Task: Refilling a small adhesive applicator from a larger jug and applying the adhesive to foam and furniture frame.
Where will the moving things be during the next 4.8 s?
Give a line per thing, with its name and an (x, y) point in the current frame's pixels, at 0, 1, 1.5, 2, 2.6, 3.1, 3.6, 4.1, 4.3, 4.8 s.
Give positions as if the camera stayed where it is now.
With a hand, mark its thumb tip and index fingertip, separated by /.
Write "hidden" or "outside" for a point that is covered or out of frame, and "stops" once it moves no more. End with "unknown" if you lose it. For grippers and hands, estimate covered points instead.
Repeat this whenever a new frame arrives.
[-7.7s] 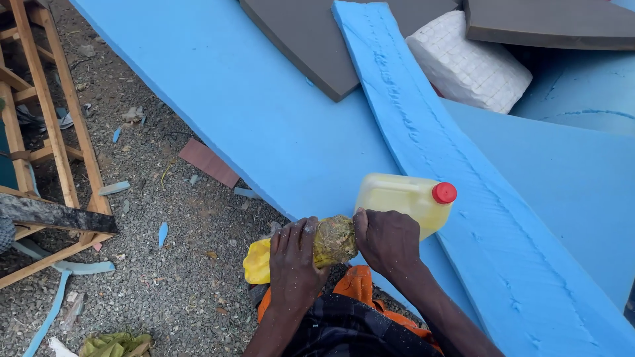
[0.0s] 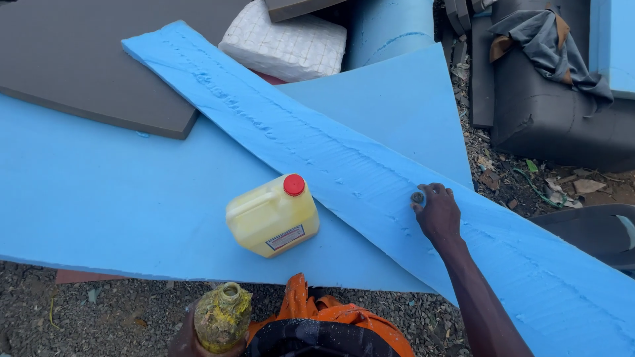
translucent yellow adhesive jug: (273, 216) (288, 211) (286, 215) (286, 215) (286, 213) (234, 184) (229, 130) (237, 132) (233, 121) (232, 105)
glue-encrusted applicator bottle: (222, 319) (245, 249) (245, 243) (251, 242) (236, 286) (254, 280) (265, 268) (271, 269) stops
red jug cap: (294, 184) (307, 182) (359, 171) (396, 190) stops
left hand: (250, 337)/(215, 295) (277, 259)/(227, 216) (272, 248)/(239, 224) (277, 251)/(245, 224) (264, 289)/(216, 265) (283, 292)/(243, 256) (290, 289)/(256, 243) (294, 293)/(261, 243) (299, 289)/(261, 245) (304, 291)/(262, 247)
right hand: (415, 203)/(420, 186) (295, 191)/(305, 173) (348, 182)/(356, 164) (332, 190)/(329, 185) (247, 192)/(265, 195) (220, 142)/(261, 161) (212, 150)/(264, 162) (213, 151)/(271, 164) (201, 163)/(265, 171) (194, 192)/(271, 191)

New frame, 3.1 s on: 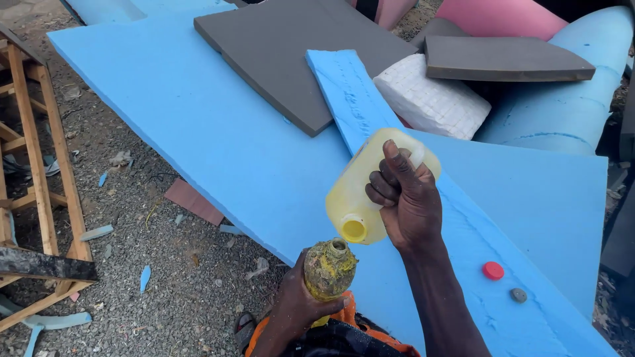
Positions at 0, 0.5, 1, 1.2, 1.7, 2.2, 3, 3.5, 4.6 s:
translucent yellow adhesive jug: (377, 184) (411, 141) (421, 145) (430, 136) (449, 123) (442, 129) (452, 130) (459, 129) (456, 126)
glue-encrusted applicator bottle: (328, 274) (349, 268) (353, 272) (352, 270) (355, 272) (356, 274) (358, 279) stops
left hand: (349, 298)/(326, 249) (367, 297)/(347, 244) (370, 302)/(351, 247) (373, 302)/(351, 247) (377, 307)/(353, 250) (378, 308)/(353, 250) (380, 314)/(355, 257) stops
right hand: (389, 148)/(409, 177) (392, 150)/(426, 177) (397, 150)/(435, 181) (391, 154)/(433, 183) (384, 171)/(437, 199) (375, 188)/(430, 214) (376, 207)/(437, 232) (379, 209)/(442, 235) (378, 210)/(442, 238)

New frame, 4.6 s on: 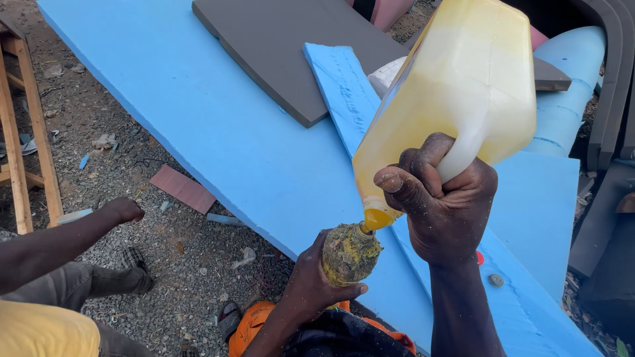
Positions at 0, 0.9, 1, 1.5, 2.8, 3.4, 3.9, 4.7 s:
translucent yellow adhesive jug: (454, 97) (460, 101) (461, 101) (463, 103) (472, 104) (469, 104) (472, 104) (474, 101)
right hand: (381, 173)/(437, 201) (383, 173)/(440, 200) (384, 173)/(441, 200) (386, 175)/(443, 205) (387, 181)/(444, 213) stops

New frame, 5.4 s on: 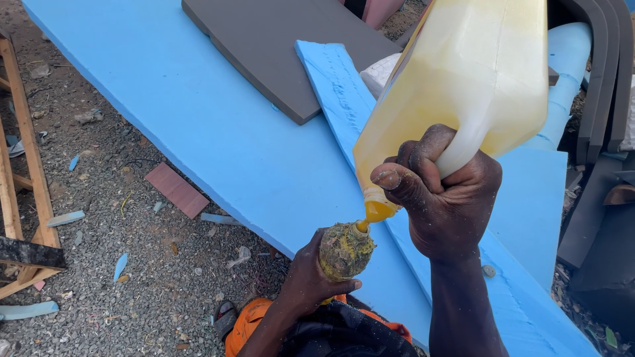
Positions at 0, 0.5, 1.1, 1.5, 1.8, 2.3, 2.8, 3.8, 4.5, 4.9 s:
translucent yellow adhesive jug: (461, 84) (461, 84) (463, 82) (462, 83) (461, 82) (458, 78) (455, 76) (418, 106) (412, 132) (391, 149)
glue-encrusted applicator bottle: (345, 254) (346, 252) (346, 251) (347, 251) (346, 250) (346, 248) (347, 246) (346, 242) (338, 249) (329, 259)
left hand: (362, 283)/(340, 235) (362, 282)/(341, 234) (362, 281)/(342, 234) (362, 281)/(341, 233) (361, 280)/(341, 233) (361, 278)/(341, 232) (361, 277)/(342, 229) (363, 272)/(343, 223) (355, 276)/(333, 229) (341, 285)/(323, 237)
right hand: (376, 169)/(435, 199) (379, 168)/(435, 198) (383, 165)/(437, 197) (381, 166)/(435, 196) (382, 165)/(432, 195) (377, 165)/(433, 192) (377, 161)/(430, 189) (376, 144)/(413, 169) (375, 148)/(407, 173) (357, 164)/(393, 182)

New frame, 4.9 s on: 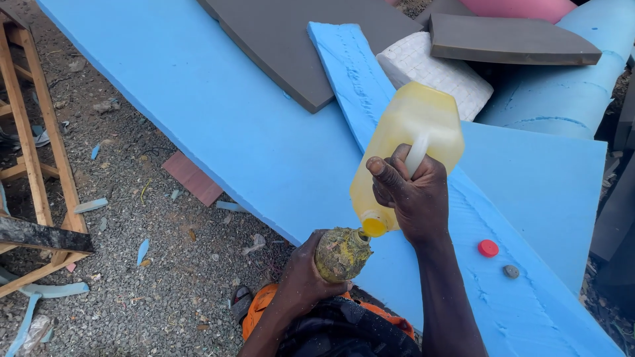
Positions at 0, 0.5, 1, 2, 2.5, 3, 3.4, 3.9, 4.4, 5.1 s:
translucent yellow adhesive jug: (409, 149) (353, 190) (337, 211) (345, 216) stops
glue-encrusted applicator bottle: (341, 256) (244, 247) (234, 248) (300, 227) (301, 232) (305, 232) (308, 230) (317, 231) stops
red jug cap: (488, 248) (488, 248) (488, 248) (478, 248) (479, 243) (387, 200) (373, 201) stops
left hand: (353, 283)/(335, 233) (272, 258)/(236, 232) (263, 260)/(230, 233) (324, 250)/(301, 209) (327, 255)/(303, 213) (331, 254)/(303, 208) (335, 252)/(292, 204) (341, 252)/(297, 204) (331, 256)/(310, 214) (330, 255)/(310, 214)
right hand: (371, 163)/(410, 182) (341, 177)/(375, 178) (335, 196)/(326, 188) (482, 257)/(470, 245) (485, 252)/(477, 236) (388, 204)/(385, 185) (374, 206)/(365, 193) (373, 205)/(374, 194) (374, 213)/(374, 195) (370, 210)/(378, 197)

